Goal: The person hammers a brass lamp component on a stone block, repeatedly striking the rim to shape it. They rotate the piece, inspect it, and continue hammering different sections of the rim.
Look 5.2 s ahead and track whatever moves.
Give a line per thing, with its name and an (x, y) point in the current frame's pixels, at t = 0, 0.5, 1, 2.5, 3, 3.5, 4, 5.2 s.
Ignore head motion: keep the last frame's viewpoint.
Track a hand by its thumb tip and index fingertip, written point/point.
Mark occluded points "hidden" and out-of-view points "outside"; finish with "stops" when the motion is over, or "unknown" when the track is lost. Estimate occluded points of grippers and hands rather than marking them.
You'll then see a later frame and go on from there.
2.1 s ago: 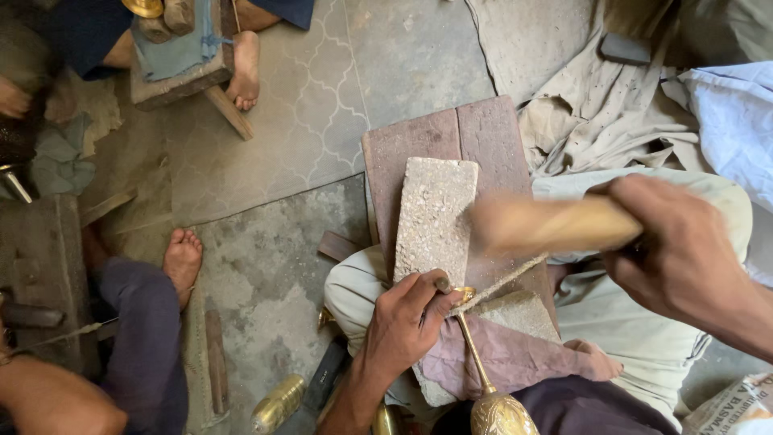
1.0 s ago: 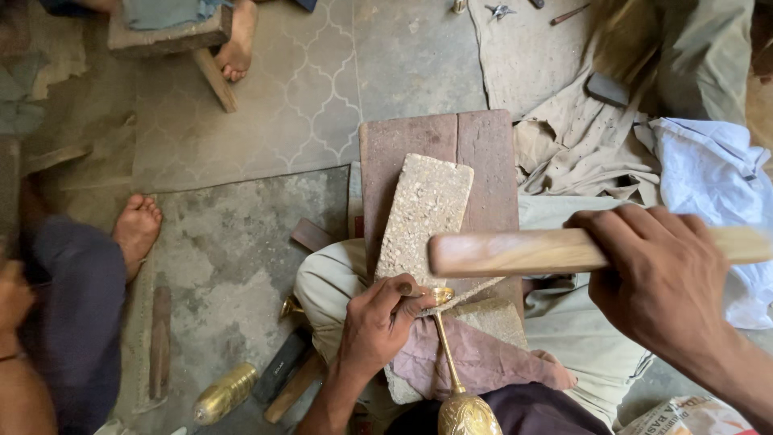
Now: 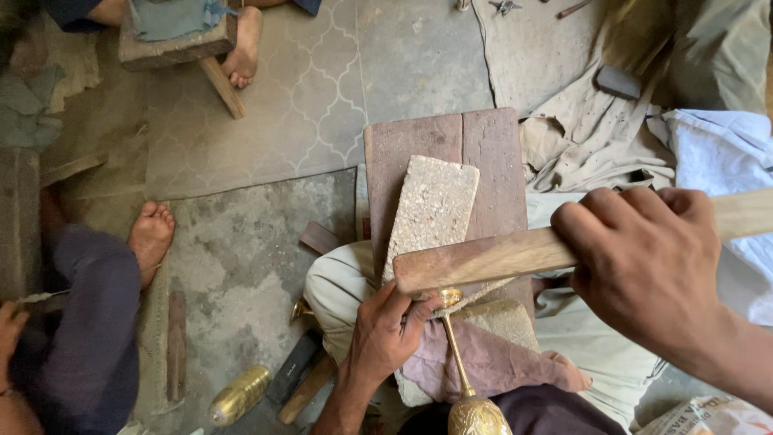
wooden mallet stick: (574, 242) (564, 255) (610, 270) (546, 308) (543, 318) (604, 258) (601, 249) (607, 258)
small metal chisel: hidden hidden (430, 289) (372, 122) (435, 252) (444, 261) hidden hidden
engraved brass goblet-shaped lamp piece: (466, 384) (466, 384) (466, 384) (472, 359) (487, 366) stops
speckled stone block: (432, 217) (432, 217) (432, 217) (410, 220) (420, 217) stops
left hand: (436, 304)/(427, 290) (435, 300)/(430, 284) (438, 295)/(434, 276) (384, 130)/(385, 130) (454, 269)/(439, 252) (460, 278)/(449, 254) (466, 277)/(451, 267) (457, 286)/(454, 260)
right hand: (585, 249)/(581, 228) (575, 273)/(571, 230) (633, 290)/(622, 254) (523, 380)/(503, 339) (553, 335)/(562, 317) (600, 289)/(618, 241) (619, 269)/(607, 226) (617, 269)/(607, 231)

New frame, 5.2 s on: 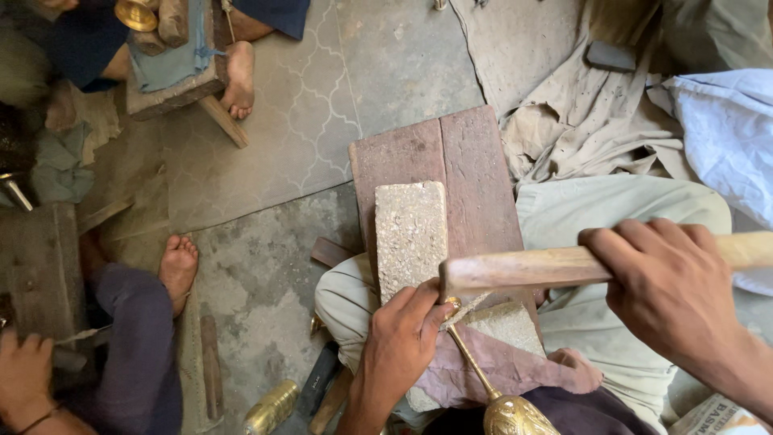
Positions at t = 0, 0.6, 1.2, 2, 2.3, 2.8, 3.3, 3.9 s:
wooden mallet stick: (598, 263) (590, 241) (548, 230) (554, 240) (603, 177) (528, 247) (508, 250) (558, 258)
left hand: (449, 305)/(443, 279) (434, 302)/(423, 291) (436, 304)/(423, 291) (433, 308)/(422, 292) (435, 305)/(425, 283) (425, 310)/(417, 307) (428, 308)/(415, 295) (424, 311)/(418, 288)
right hand: (612, 272)/(595, 235) (613, 254)/(600, 212) (582, 240)/(564, 209) (593, 255)/(568, 223) (584, 257)/(578, 222) (567, 268)/(548, 222) (544, 262)/(529, 226) (576, 268)/(561, 238)

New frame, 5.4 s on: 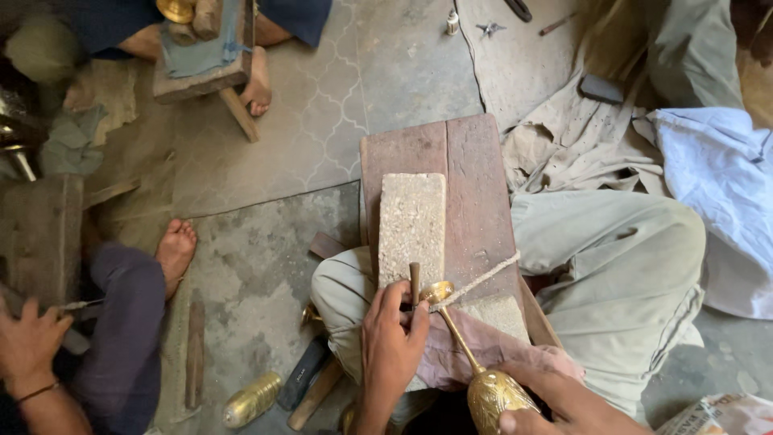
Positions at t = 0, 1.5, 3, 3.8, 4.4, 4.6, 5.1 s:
wooden mallet stick: (539, 320) hidden (552, 277) (478, 377) (503, 409) outside outside
small metal chisel: (414, 283) (360, 306) (430, 292) (389, 262) (407, 287) (428, 324) (427, 314)
engraved brass goblet-shaped lamp piece: (476, 366) (460, 344) (460, 344) (459, 329) (468, 357) (486, 392) (485, 405)
left hand: (424, 304)/(411, 285) (389, 308)/(381, 297) (419, 297)/(419, 283) (404, 277)/(390, 267) (420, 302)/(408, 286) (430, 337)/(422, 319) (429, 325)/(423, 318)
right hand: (521, 419)/(505, 372) (522, 332)/(523, 293) (582, 268)/(565, 240) (522, 408)/(511, 359) (557, 430)/(543, 393) (566, 431)/(546, 414) outside

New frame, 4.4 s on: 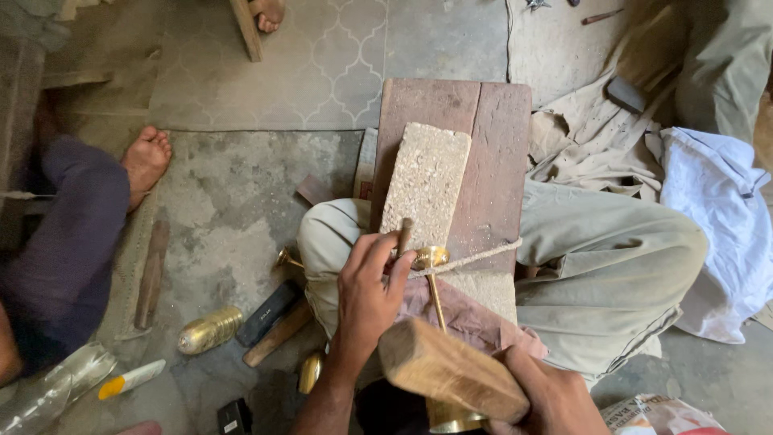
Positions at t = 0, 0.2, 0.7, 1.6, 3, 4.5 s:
wooden mallet stick: (459, 375) (448, 404) (448, 425) outside (592, 276) (577, 281)
small metal chisel: (403, 237) (412, 280) (413, 270) (441, 244) hidden hidden
engraved brass goblet-shaped lamp piece: (440, 320) (447, 356) (448, 366) (454, 373) stops
left hand: (413, 254)/(405, 237) (411, 292)/(407, 274) (413, 280)/(408, 274) (429, 262)/(430, 247) (438, 299)/(432, 277) (434, 303)/(427, 286)
right hand: (505, 402)/(501, 367) (512, 405)/(497, 386) (506, 418)/(506, 412) (529, 434)/(521, 422) (592, 290)/(581, 247) (595, 293)/(580, 259)

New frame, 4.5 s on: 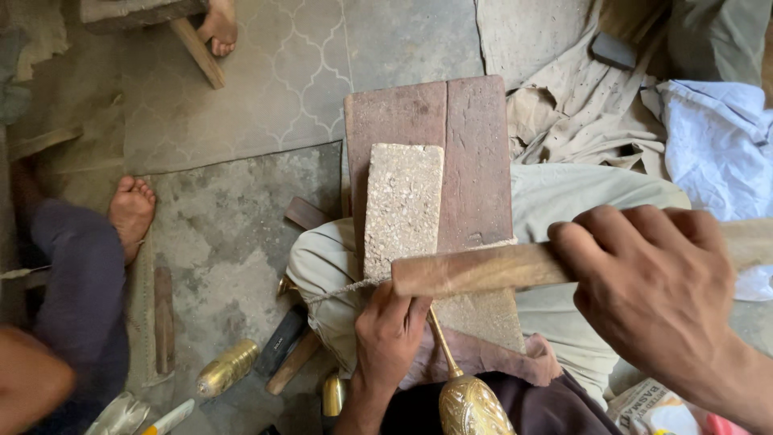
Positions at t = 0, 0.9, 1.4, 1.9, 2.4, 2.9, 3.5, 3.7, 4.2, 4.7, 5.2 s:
wooden mallet stick: (568, 261) (480, 276) (443, 264) (520, 234) (457, 394) (635, 238) (589, 261) (586, 283) (591, 275) (559, 249) (547, 255)
small metal chisel: hidden (470, 362) (469, 364) (403, 316) (389, 258) (478, 257) (475, 258) (476, 266) (471, 254) (418, 274) (399, 280)
pink cloth: (481, 360) (461, 331) (427, 318) (467, 328) stops
left hand: (426, 295)/(414, 281) (438, 378)/(458, 353) (445, 381)/(456, 350) (415, 325)/(413, 304) (409, 269)/(396, 250) (463, 280)/(471, 252) (466, 286)/(467, 262) (469, 291)/(472, 267) (467, 278)/(466, 252) (433, 284)/(419, 261) (418, 288)/(411, 274)
right hand: (589, 271)/(568, 238) (502, 320)/(518, 278) (470, 314)/(487, 269) (517, 301)/(558, 267) (529, 408)/(512, 385) (578, 313)/(623, 273) (595, 295)/(614, 272) (595, 297)/(606, 274) (601, 291)/(608, 272) (587, 264)/(590, 244) (582, 269)/(574, 232)

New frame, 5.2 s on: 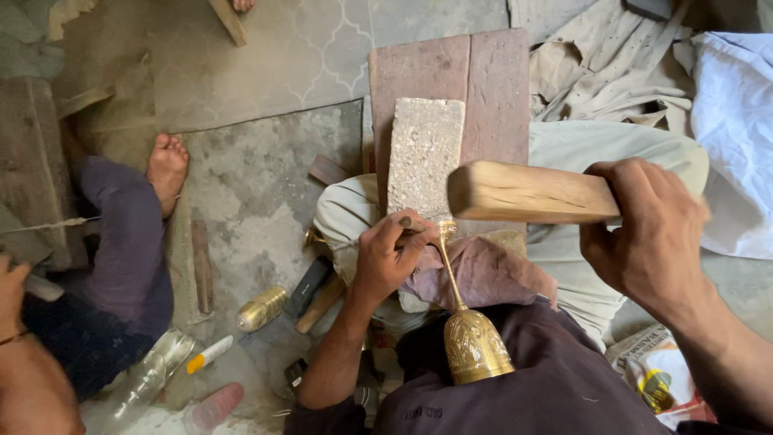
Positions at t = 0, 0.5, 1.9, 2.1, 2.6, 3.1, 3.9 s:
wooden mallet stick: (562, 197) (562, 188) (545, 186) (529, 183) (532, 174) (580, 188) (526, 294)
left hand: (427, 233)/(420, 219) (436, 234)/(426, 214) (433, 238)/(424, 220) (435, 236)/(421, 220) (437, 239)/(430, 221) (437, 237)/(437, 218) (420, 224)/(417, 217)
right hand: (597, 211)/(593, 173) (571, 189)/(556, 164) (569, 169)/(566, 163) (565, 184)/(556, 166) (564, 198)/(577, 156) (593, 196)/(590, 171) (558, 311)/(538, 259)

